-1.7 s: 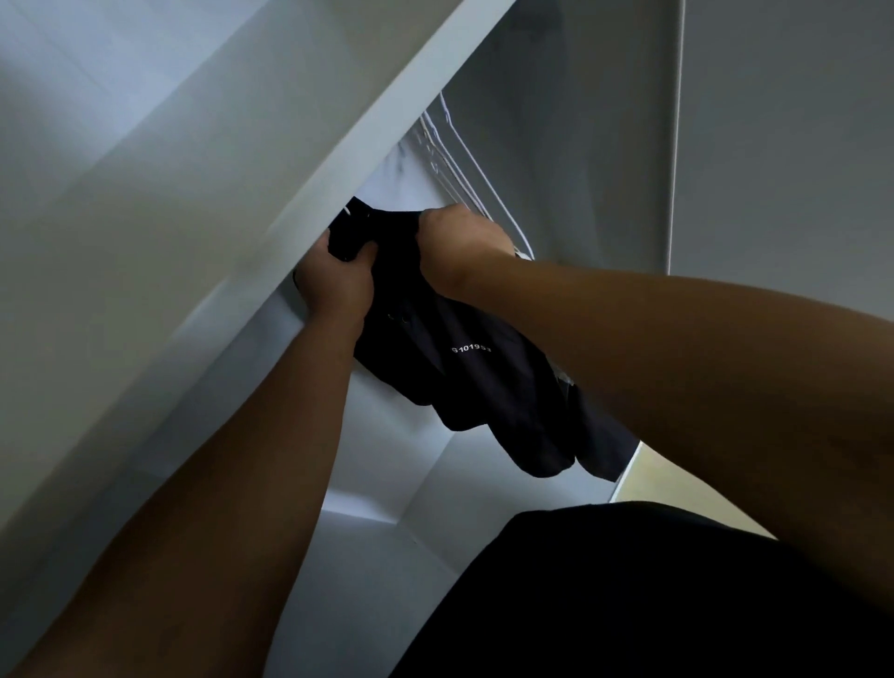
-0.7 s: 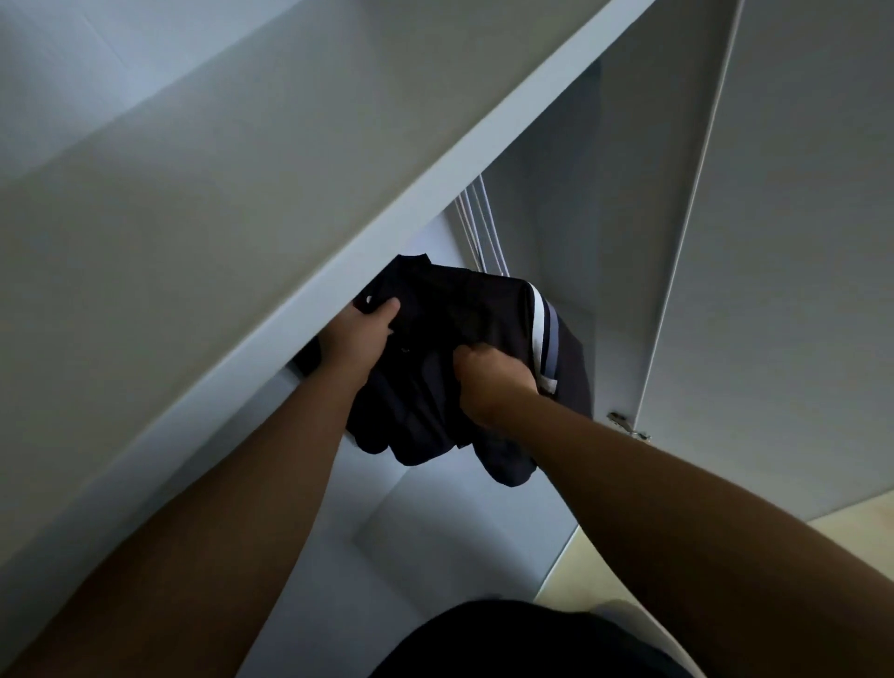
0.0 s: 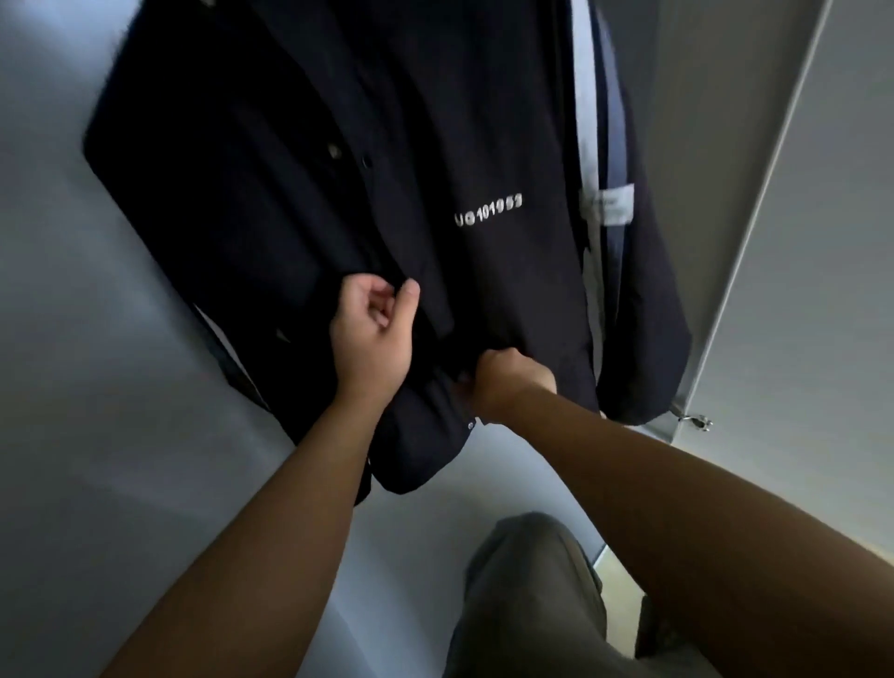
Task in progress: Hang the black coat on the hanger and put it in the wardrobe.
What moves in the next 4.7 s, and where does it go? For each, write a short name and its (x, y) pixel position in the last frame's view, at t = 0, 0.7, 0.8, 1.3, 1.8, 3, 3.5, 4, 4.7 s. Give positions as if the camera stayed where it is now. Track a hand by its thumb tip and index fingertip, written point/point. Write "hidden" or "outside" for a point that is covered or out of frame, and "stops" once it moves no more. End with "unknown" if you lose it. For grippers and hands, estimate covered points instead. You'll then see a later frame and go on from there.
black coat with striped sleeves: (405, 224) (437, 287) (432, 293) (452, 276) (477, 281) (447, 324) (463, 326) (468, 329) (469, 331)
left hand: (411, 282)/(392, 294) (437, 433)/(445, 441) (442, 431)/(437, 428) (469, 400)/(463, 404) (505, 442)/(498, 431) (465, 425)/(452, 448) (482, 432)/(482, 441) (479, 420)/(465, 442) (484, 425)/(482, 427)
right hand: (463, 383)/(485, 393) (478, 452)/(480, 455) (477, 452)/(478, 454) (499, 469)/(500, 471) (503, 447)/(503, 455) (484, 436)/(484, 441) (491, 429)/(485, 446) (484, 448)/(486, 453) (489, 447)/(484, 454)

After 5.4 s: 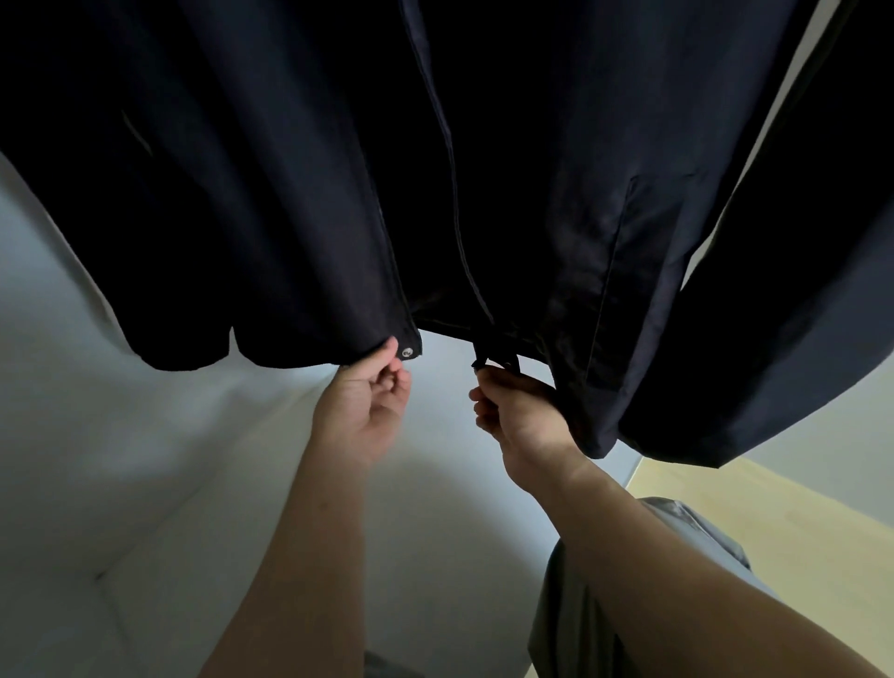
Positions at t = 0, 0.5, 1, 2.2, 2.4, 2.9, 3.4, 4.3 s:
black coat with striped sleeves: (454, 168) (468, 184) (460, 187) (458, 194) (457, 196) (434, 190) (409, 175) (396, 187)
left hand: (403, 344)/(390, 346) (446, 364)/(448, 376) (428, 348)/(434, 357) (426, 369)/(419, 382) (424, 375)/(415, 388) (412, 379)/(382, 411) (415, 378)/(406, 394) (411, 383)/(408, 367)
right hand: (479, 375)/(472, 376) (465, 379)/(459, 384) (451, 382)/(445, 383) (438, 384)/(434, 385) (435, 386)/(430, 385) (423, 398)/(419, 408) (427, 380)/(416, 396) (408, 361)/(408, 382)

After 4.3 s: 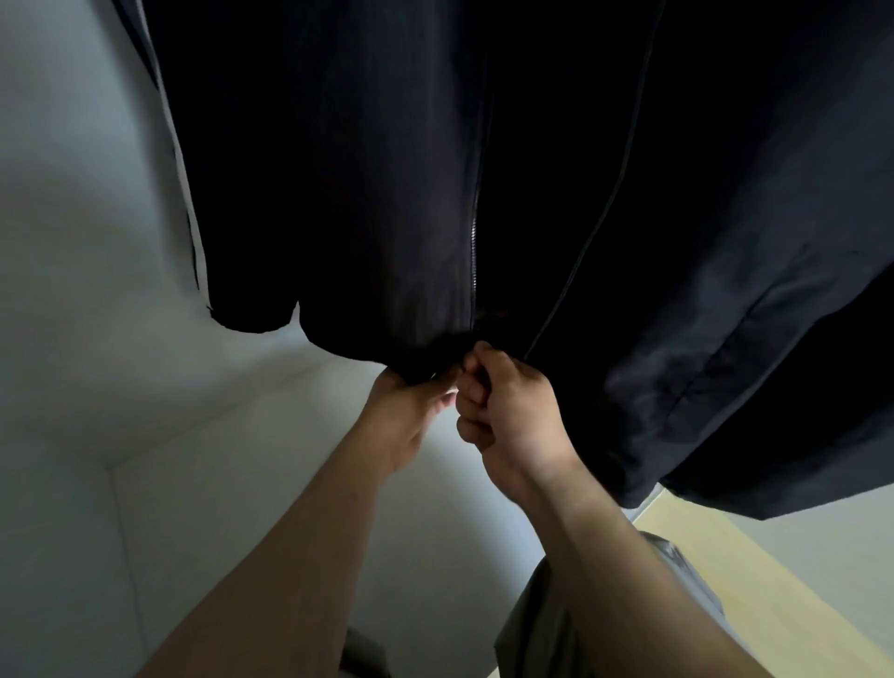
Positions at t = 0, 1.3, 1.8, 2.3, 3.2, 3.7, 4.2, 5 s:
black coat with striped sleeves: (510, 189) outside hidden hidden hidden hidden hidden hidden
left hand: (461, 375)/(461, 359) (464, 293)/(436, 337) (531, 25)/(478, 120) outside unknown
right hand: (475, 354)/(475, 374) (530, 65)/(550, 80) unknown

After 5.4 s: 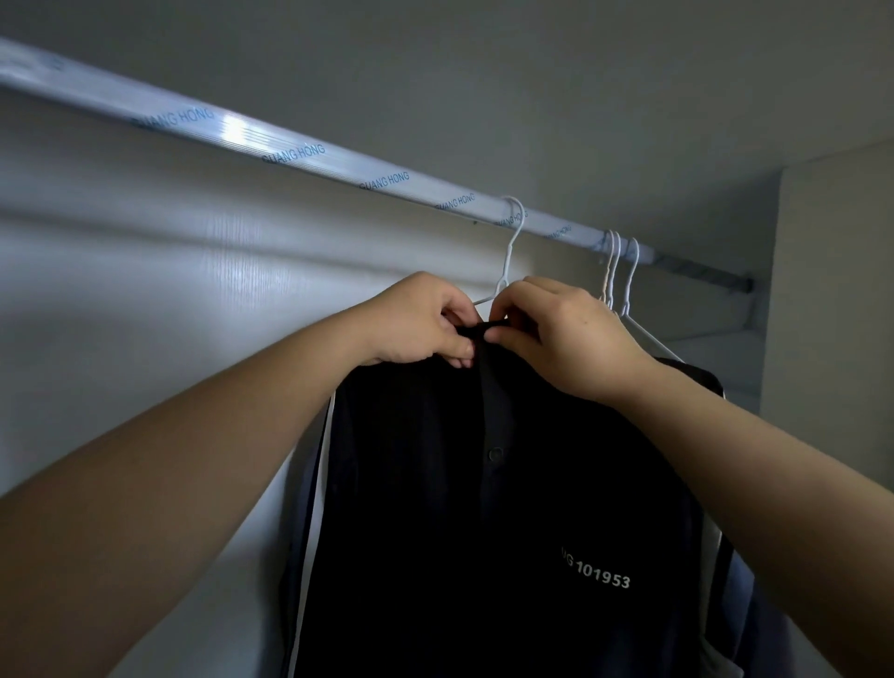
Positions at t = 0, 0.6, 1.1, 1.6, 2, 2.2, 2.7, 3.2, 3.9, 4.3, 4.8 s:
black coat with striped sleeves: (510, 524) (492, 525) (491, 526) (503, 544) (511, 552) (515, 553) (511, 561) (500, 567) (490, 567) stops
left hand: (465, 356)/(476, 333) (482, 334)/(488, 334) (494, 332)/(483, 335) (448, 357)/(464, 326) (462, 434)/(441, 427) (467, 440)/(449, 431) (504, 425)/(509, 435) (494, 448)/(469, 425) (477, 446)/(476, 433) (481, 446)/(480, 429) (476, 427)/(486, 434)
right hand: (489, 329)/(496, 317) (494, 334)/(499, 324) (491, 328)/(506, 324) (489, 390)/(530, 381) (497, 452)/(514, 467) (523, 460)/(513, 450) (518, 455)/(527, 477) (507, 457)/(521, 460) (502, 442)/(497, 438) (503, 467)/(490, 443) (496, 476)/(472, 447)

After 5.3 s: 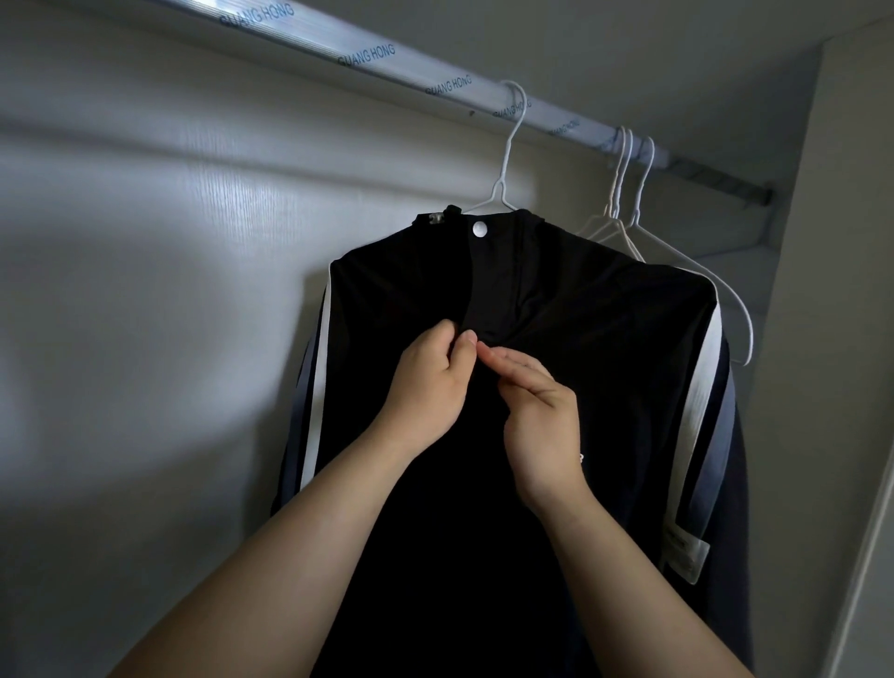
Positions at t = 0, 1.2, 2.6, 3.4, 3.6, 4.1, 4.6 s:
black coat with striped sleeves: (496, 468) (496, 462) (533, 479) (478, 541) (477, 556) (480, 575) (478, 584)
left hand: (467, 331)/(454, 364) (477, 325)/(468, 353) (445, 440)/(441, 473) outside outside outside outside
right hand: (503, 385)/(477, 349) (483, 367)/(478, 347) (496, 524)/(489, 517) outside outside outside outside

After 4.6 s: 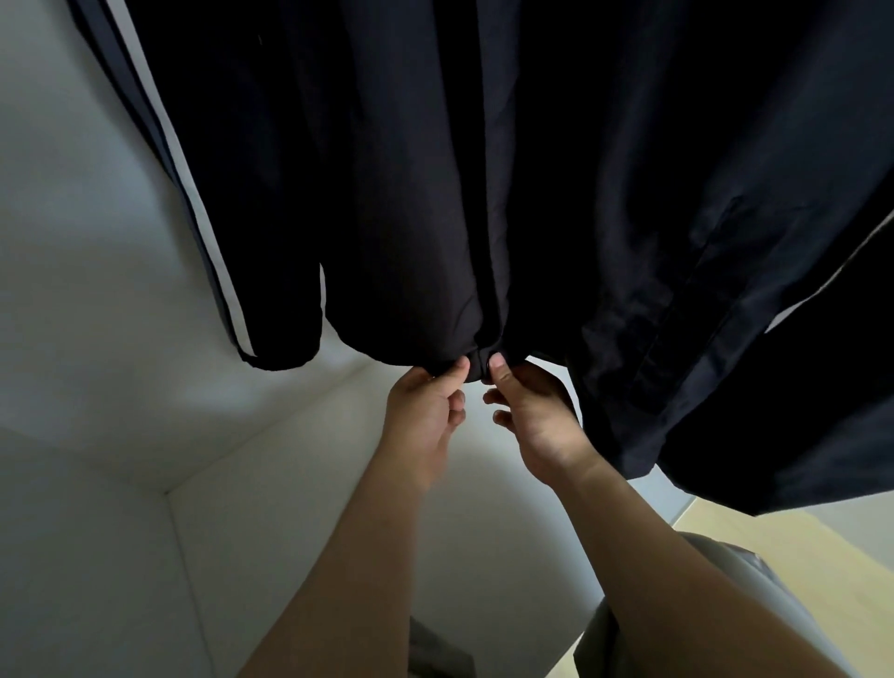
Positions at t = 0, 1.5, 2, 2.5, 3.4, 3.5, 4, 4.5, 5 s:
black coat with striped sleeves: (503, 182) outside hidden hidden hidden hidden hidden hidden hidden
left hand: (468, 363)/(455, 376) (439, 353)/(436, 368) unknown
right hand: (496, 353)/(480, 369) (495, 260)/(486, 309) unknown

